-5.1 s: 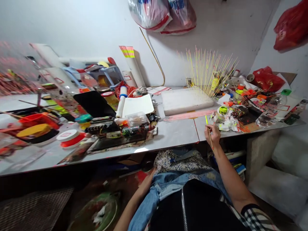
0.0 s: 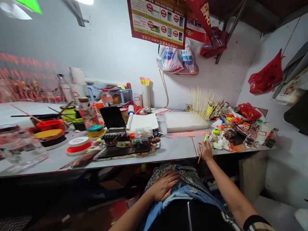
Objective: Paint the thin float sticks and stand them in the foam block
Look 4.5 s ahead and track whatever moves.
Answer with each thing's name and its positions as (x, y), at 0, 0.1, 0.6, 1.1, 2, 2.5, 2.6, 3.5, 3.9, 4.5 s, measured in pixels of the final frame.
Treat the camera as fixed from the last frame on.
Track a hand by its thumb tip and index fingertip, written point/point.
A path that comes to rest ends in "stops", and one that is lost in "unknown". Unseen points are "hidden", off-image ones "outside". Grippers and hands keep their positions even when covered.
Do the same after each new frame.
left hand: (172, 190)/(181, 182) (171, 189)/(181, 182) (172, 192)/(181, 183) (170, 195)/(180, 184) (173, 195)/(181, 185) (172, 195)/(181, 184) (172, 195)/(181, 184) (187, 147)/(189, 142) (186, 138)/(186, 138) (185, 136)/(186, 139)
right hand: (198, 145)/(199, 144) (198, 145)/(199, 144) (199, 146)/(199, 145) (200, 147)/(199, 147) stops

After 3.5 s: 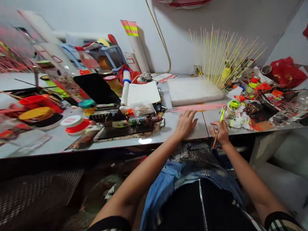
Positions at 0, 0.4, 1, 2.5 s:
paintbrush with neon yellow tip: (218, 130) (219, 134) (218, 132) (243, 103)
left hand: (196, 125)/(198, 118) (194, 112)/(193, 113) (193, 110)/(194, 113) (186, 108)/(186, 110)
right hand: (212, 127)/(210, 125) (213, 131)/(210, 128) (213, 129)/(210, 126) (237, 101)/(236, 105)

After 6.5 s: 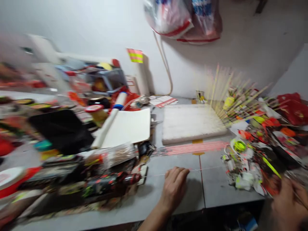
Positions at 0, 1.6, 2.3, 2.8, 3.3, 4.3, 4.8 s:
paintbrush with neon yellow tip: (285, 184) (241, 200) (241, 201) (242, 201) (233, 202) (231, 202) (223, 202)
right hand: (287, 180)/(285, 181) (234, 186)/(233, 185) (234, 184)/(233, 184) (236, 185)/(235, 184) (227, 189)/(227, 188) (226, 190)/(225, 189) (218, 189)/(216, 188)

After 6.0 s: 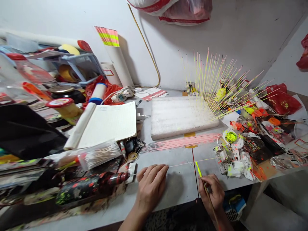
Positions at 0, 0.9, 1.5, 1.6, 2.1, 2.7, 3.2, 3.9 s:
paintbrush with neon yellow tip: (207, 191) (199, 192) (201, 191) (199, 193) (190, 197) (190, 199) (181, 202) (184, 198)
thin float stick: (183, 164) (181, 165) (181, 165) (181, 165) (180, 166) (179, 166) (174, 167) (174, 167)
left hand: (164, 170)/(169, 168) (162, 171)/(168, 168) (162, 172)/(169, 169) (162, 172)/(169, 169) (162, 173)/(169, 169) (157, 173)/(165, 170) (145, 177)/(153, 172) (144, 178)/(152, 172)
right hand: (202, 181)/(200, 181) (196, 183)/(193, 184) (197, 184)/(195, 184) (196, 186)/(194, 187) (186, 186)/(183, 188) (187, 192)/(183, 195) (178, 191)/(174, 193) (180, 189)/(177, 189)

